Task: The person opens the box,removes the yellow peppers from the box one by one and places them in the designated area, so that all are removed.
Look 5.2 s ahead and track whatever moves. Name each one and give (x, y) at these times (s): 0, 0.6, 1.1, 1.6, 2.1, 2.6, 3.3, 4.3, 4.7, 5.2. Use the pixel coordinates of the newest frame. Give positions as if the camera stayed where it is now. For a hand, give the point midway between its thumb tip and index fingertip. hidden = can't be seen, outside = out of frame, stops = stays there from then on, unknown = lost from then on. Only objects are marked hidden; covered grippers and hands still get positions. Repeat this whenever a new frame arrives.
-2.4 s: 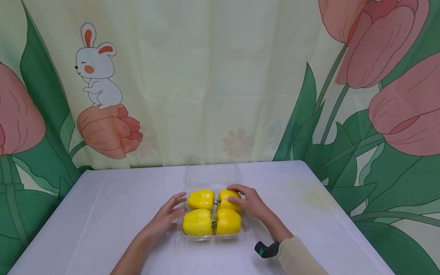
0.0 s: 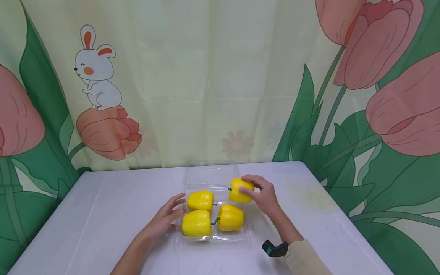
yellow bell pepper: (241, 191) (245, 191) (244, 192) (243, 193) (246, 193) (249, 192) (253, 191) (258, 191) stops
right hand: (243, 183) (247, 183) (246, 184) (246, 187) (249, 186) (253, 185) (257, 184) (262, 184) stops

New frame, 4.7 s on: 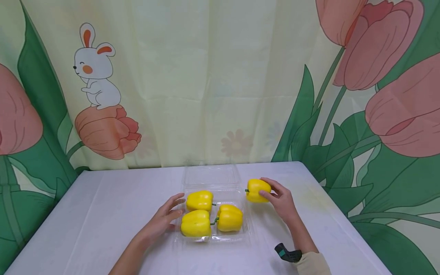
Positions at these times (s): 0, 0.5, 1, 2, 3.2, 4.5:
yellow bell pepper: (258, 191) (259, 193) (259, 195) (258, 198) stops

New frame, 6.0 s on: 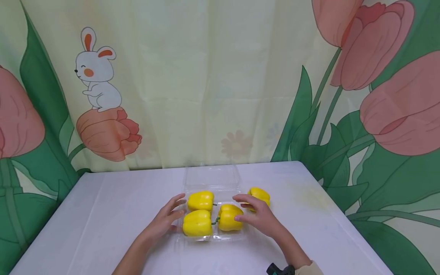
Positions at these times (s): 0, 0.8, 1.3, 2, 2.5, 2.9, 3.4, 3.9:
right hand: (235, 208) (231, 212) (227, 213) (225, 215) (225, 217) (226, 216) (226, 213) (228, 212)

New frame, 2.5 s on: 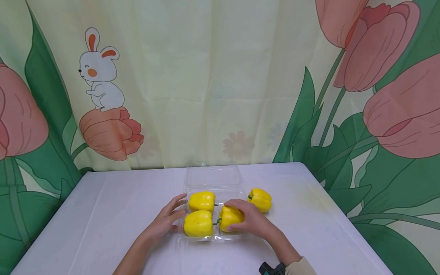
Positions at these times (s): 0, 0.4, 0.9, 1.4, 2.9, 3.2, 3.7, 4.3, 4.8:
yellow bell pepper: (232, 219) (232, 218) (232, 216) (232, 215) (237, 212) (237, 211) (239, 210) (241, 208) (243, 208)
right hand: (227, 217) (227, 217) (228, 214) (229, 212) (234, 210) (236, 209) (238, 207) (240, 206) (242, 205)

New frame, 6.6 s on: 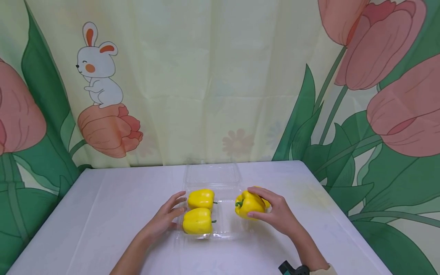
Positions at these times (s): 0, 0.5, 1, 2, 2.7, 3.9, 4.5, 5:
yellow bell pepper: (250, 205) (252, 205) (254, 205) (260, 208) hidden (266, 213) (268, 215) (268, 216)
right hand: (250, 202) (252, 202) (254, 203) (260, 203) unknown

